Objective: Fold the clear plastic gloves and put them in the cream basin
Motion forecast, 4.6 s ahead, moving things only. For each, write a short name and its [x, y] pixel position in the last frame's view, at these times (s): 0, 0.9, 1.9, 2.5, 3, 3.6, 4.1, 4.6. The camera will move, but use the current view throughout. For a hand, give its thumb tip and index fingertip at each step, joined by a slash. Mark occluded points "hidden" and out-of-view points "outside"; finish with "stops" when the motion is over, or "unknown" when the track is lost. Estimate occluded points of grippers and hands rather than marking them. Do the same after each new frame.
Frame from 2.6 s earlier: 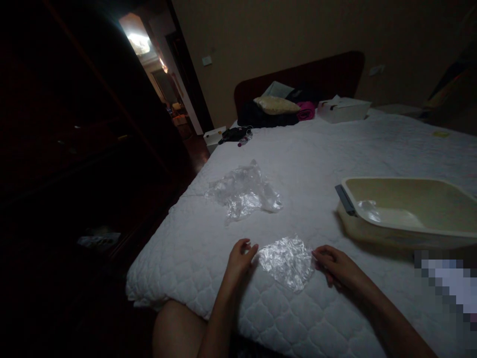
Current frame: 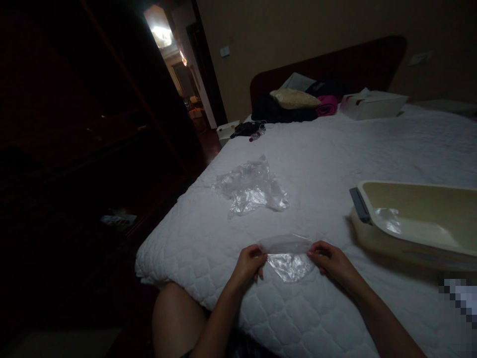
clear plastic glove: [288, 259] [286, 259] [287, 268] [291, 269] [290, 270] [286, 268] stops
left hand: [270, 255]/[267, 255] [271, 255]/[269, 259] [266, 261]/[270, 262] [265, 266]/[272, 263] [261, 261]/[267, 251] [269, 299]/[277, 274] [272, 312]/[283, 286] [273, 311]/[282, 284]
right hand: [307, 251]/[311, 254] [305, 256]/[302, 255] [313, 258]/[313, 261] [319, 268]/[312, 249] [292, 308]/[286, 274] [295, 313]/[287, 277] [305, 285]/[297, 267] [292, 297]/[285, 264]

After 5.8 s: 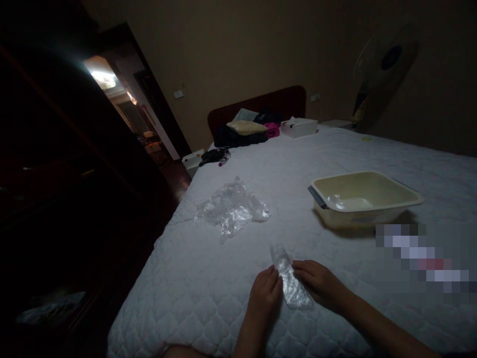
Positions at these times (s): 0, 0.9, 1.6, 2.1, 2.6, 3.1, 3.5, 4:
clear plastic glove: [291, 279] [288, 266] [285, 261] [281, 264] [283, 259] [285, 267] [273, 264] [273, 265]
left hand: [280, 284]/[284, 278] [278, 276]/[280, 277] [276, 268]/[271, 255] [272, 266]/[268, 252] [276, 276]/[281, 263] [277, 274]/[278, 263] unknown
right hand: [303, 279]/[291, 274] [297, 273]/[294, 272] [294, 261]/[294, 258] [295, 273]/[284, 267] [296, 276]/[282, 264] [298, 269]/[288, 263] [281, 257]/[278, 249] [277, 259]/[277, 254]

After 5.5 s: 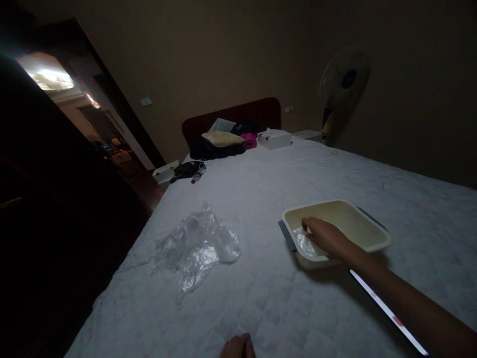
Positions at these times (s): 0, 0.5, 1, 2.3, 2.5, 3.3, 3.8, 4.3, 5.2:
clear plastic glove: [307, 242] [302, 244] [307, 243] [319, 256] stops
clear plastic glove: hidden hidden hidden [228, 304] [240, 350] outside outside outside outside
right hand: [309, 234]/[303, 231] [302, 241]/[298, 240] [300, 232]/[298, 233] [230, 300]/[237, 301] [243, 331]/[256, 341] [251, 346]/[256, 326] outside/[247, 338] outside outside

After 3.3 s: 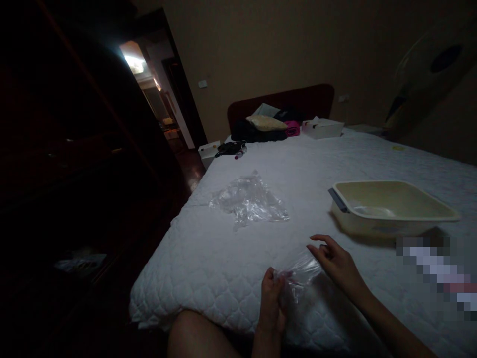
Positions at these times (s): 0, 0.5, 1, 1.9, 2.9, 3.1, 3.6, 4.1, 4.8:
clear plastic glove: [298, 275] [284, 282] [288, 282] [293, 292] [314, 281] [325, 284] [311, 276] [299, 266] [297, 260]
left hand: [283, 274]/[278, 272] [276, 273]/[274, 274] [279, 276]/[276, 271] [264, 264]/[269, 257] [275, 269]/[279, 256] [303, 278]/[312, 284] [302, 270]/[297, 270] [279, 265]/[275, 259] [276, 257]/[274, 243]
right hand: [309, 245]/[310, 241] [305, 259]/[302, 245] [300, 264]/[306, 267] [305, 265]/[296, 266] [327, 238]/[322, 238] [325, 234]/[320, 235] [304, 222]/[304, 222] [288, 223]/[293, 227] [323, 237]/[318, 234]

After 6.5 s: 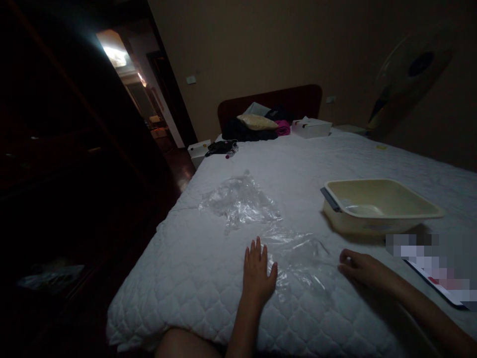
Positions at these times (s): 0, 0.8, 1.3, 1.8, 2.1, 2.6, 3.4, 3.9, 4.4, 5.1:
clear plastic glove: [297, 261] [295, 260] [297, 258] [289, 260] [289, 262] [289, 263] [288, 260] [280, 258] [281, 256] [289, 262]
left hand: [271, 264]/[267, 245] [279, 271]/[270, 247] [268, 265]/[269, 251] [262, 279]/[271, 271] [268, 287]/[275, 288] [264, 285]/[272, 287] [262, 285]/[272, 275] [265, 276]/[270, 268] [269, 278]/[272, 279] [284, 290]/[284, 294]
right hand: [336, 261]/[339, 262] [314, 244]/[308, 231] [300, 277]/[289, 270] [292, 290]/[282, 286] [290, 297]/[281, 296] [291, 320]/[275, 310] [284, 285]/[273, 274] [279, 254]/[275, 247] [282, 257]/[280, 256] [319, 306]/[304, 304]

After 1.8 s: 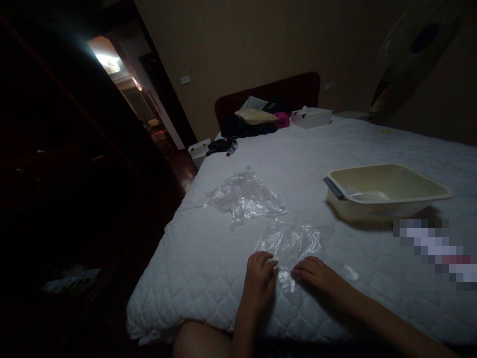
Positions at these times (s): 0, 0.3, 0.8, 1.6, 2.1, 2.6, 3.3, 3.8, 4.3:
left hand: [270, 271]/[278, 262] [277, 277]/[283, 278] [273, 277]/[280, 278] [271, 277]/[280, 266] [272, 268]/[277, 260] [277, 270]/[280, 270] [292, 280]/[293, 284] [294, 282]/[294, 284] [295, 282]/[299, 273]
right hand: [301, 280]/[291, 276] [298, 286]/[290, 286] [301, 307]/[285, 300] [291, 275]/[280, 266] [285, 245]/[281, 239] [289, 248]/[286, 248] [328, 293]/[313, 292] [307, 266]/[301, 263] [298, 254]/[296, 250]

